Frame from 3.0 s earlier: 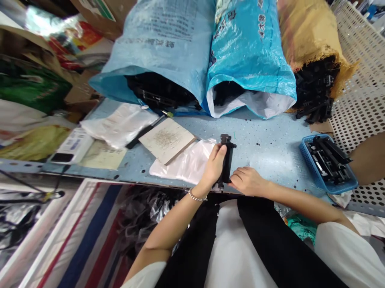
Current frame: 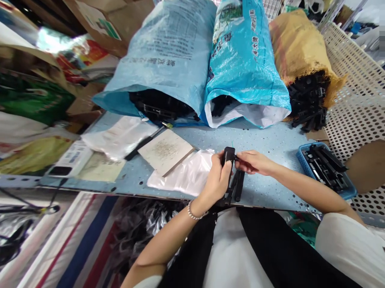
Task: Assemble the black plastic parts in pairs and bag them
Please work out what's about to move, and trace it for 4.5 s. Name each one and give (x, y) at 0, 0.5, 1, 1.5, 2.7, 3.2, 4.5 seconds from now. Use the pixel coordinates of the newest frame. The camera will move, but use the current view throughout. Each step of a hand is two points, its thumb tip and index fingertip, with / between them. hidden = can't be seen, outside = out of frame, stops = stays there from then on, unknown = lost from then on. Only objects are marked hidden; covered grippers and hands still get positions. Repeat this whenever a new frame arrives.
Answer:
black plastic part pair: (227, 168) (217, 170) (223, 172) (250, 177) stops
black plastic part pair: hidden hidden hidden hidden (221, 170) (239, 170) (239, 170)
left hand: (229, 160)/(225, 154) (223, 150)/(219, 152) (224, 162)/(224, 161) (220, 156)/(218, 149) (227, 180)/(210, 160) (222, 165)/(222, 158) (213, 156)/(207, 146)
right hand: (236, 153)/(236, 166) (229, 170)/(233, 174) (224, 141)/(223, 146) (221, 116)/(224, 112) (220, 181)/(228, 195) (219, 113)/(223, 111) (223, 176)/(227, 172)

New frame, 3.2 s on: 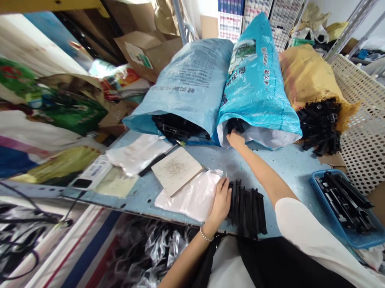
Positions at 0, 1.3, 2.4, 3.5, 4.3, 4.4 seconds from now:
black plastic part pair: hidden (220, 183) (239, 200) stops
black plastic part pair: hidden hidden (230, 172) (227, 194) (232, 186) (231, 184)
left hand: (229, 188)/(230, 179) (221, 180)/(215, 168) (240, 182)/(235, 174) (228, 186)/(225, 183) (209, 196)/(208, 199) (209, 195)/(206, 199)
right hand: (229, 134)/(232, 131) (231, 202)/(234, 196) (245, 181)/(245, 181) (260, 217)/(253, 203) (236, 205)/(236, 196) (233, 200)/(231, 196)

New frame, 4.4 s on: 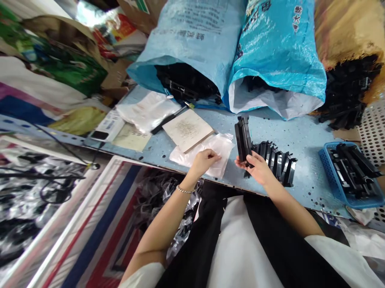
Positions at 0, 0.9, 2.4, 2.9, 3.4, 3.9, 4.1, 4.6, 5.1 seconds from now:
black plastic part pair: (257, 150) (257, 150) (257, 150) (257, 150) (257, 150) (257, 150) (257, 150) (257, 150) (243, 160)
black plastic part pair: (244, 143) (227, 164) (187, 199) hidden hidden hidden hidden hidden hidden
clear plastic bag: (217, 154) (218, 152) (188, 197) hidden hidden hidden hidden hidden hidden
clear plastic bag: hidden hidden (216, 155) (217, 153) (217, 154) (222, 153) stops
left hand: (219, 155)/(217, 159) (218, 168)/(229, 155) (184, 191)/(182, 193) (219, 155)/(215, 159) (215, 149)/(208, 155) (224, 154)/(219, 153) (223, 156)/(219, 153) (218, 150)/(215, 152) (220, 155)/(225, 150)
right hand: (246, 156)/(243, 155) (234, 166)/(228, 180) (225, 155)/(224, 157) (228, 151)/(226, 151) (221, 155)/(225, 161) (237, 158)/(231, 153) (229, 157)/(229, 156) (230, 145)/(239, 153) (249, 166)/(248, 156)

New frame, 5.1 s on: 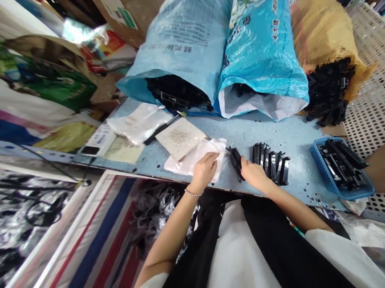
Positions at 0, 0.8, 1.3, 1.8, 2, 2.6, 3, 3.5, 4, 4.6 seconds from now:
black plastic part pair: (273, 166) (273, 166) (273, 166) (273, 166) (273, 166) (273, 166) (273, 166) (273, 166) (269, 166) (254, 162)
black plastic part pair: (260, 156) (260, 156) (260, 156) (250, 159) (240, 152) (236, 146) (225, 152) (213, 163) hidden hidden
black plastic part pair: (236, 162) (239, 168) (222, 167) hidden hidden hidden hidden hidden hidden hidden
clear plastic bag: (215, 156) (216, 155) (221, 160) (170, 206) hidden hidden hidden hidden hidden hidden
clear plastic bag: hidden hidden hidden (209, 160) (209, 160) (211, 159) (209, 161) (215, 159) (167, 207) hidden
left hand: (214, 160)/(220, 154) (219, 169)/(229, 156) (222, 193)/(236, 182) (178, 204)/(172, 212) (197, 174)/(197, 175) (211, 160)/(211, 163) (200, 160)/(208, 153) (221, 185)/(233, 171) (161, 214)/(166, 210) (213, 162)/(209, 166)
right hand: (245, 168)/(242, 158) (241, 173)/(235, 175) (231, 186)/(225, 181) (254, 148)/(247, 148) (251, 151)/(251, 150) (239, 160)/(238, 163) (228, 165)/(230, 167) (219, 173)/(221, 175) (277, 155)/(272, 152) (259, 166)/(257, 167)

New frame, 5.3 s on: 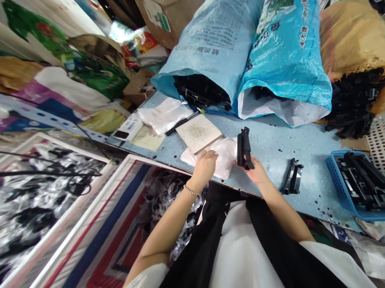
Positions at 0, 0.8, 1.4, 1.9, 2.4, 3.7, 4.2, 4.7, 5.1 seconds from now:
black plastic part pair: (293, 177) (293, 177) (293, 177) (294, 178) (271, 168) (237, 166) (185, 203) hidden hidden
black plastic part pair: (245, 149) (244, 168) (230, 176) hidden hidden hidden hidden hidden hidden
clear plastic bag: (223, 158) (227, 155) (222, 169) (174, 197) hidden hidden hidden hidden hidden
clear plastic bag: hidden hidden hidden (220, 158) (224, 157) (225, 156) (182, 193) hidden hidden
left hand: (212, 160)/(220, 158) (219, 177)/(227, 162) (220, 202)/(238, 194) (178, 192)/(176, 193) (224, 160)/(225, 163) (223, 175)/(236, 158) (193, 208)/(200, 200) (197, 193)/(200, 194) (249, 117)/(250, 97)
right hand: (245, 157)/(244, 158) (239, 172)/(232, 173) (233, 193)/(227, 189) (294, 183)/(298, 186) (271, 173)/(267, 172) (236, 169)/(234, 173) (238, 183)/(232, 179) (254, 169)/(252, 166) (312, 114)/(332, 102)

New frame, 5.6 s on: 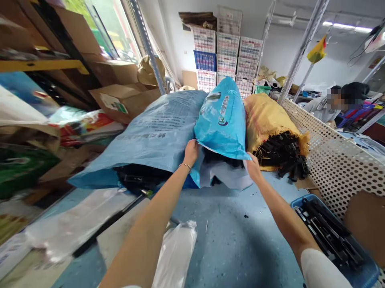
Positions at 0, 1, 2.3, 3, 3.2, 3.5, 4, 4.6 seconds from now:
black plastic part pair: hidden (231, 204) (227, 262) (229, 251) (213, 240) (217, 240) (213, 252) (218, 233)
black plastic part pair: hidden (241, 239) (241, 239) (241, 239) (241, 239) (249, 235) outside (331, 228)
turquoise woven sack: (224, 128) (229, 138) stops
left hand: (200, 142)/(200, 144) (218, 225)/(221, 211) (229, 279)/(221, 242) (233, 276)/(220, 239) (215, 247)/(214, 233) (218, 238)/(215, 223) (234, 271)/(232, 236) (228, 246)/(222, 221)
right hand: (245, 154)/(244, 158) (243, 198)/(245, 192) (234, 252)/(239, 252) outside (229, 266)/(232, 262) (249, 225)/(252, 211) (247, 254)/(247, 252) (327, 229)/(346, 216)

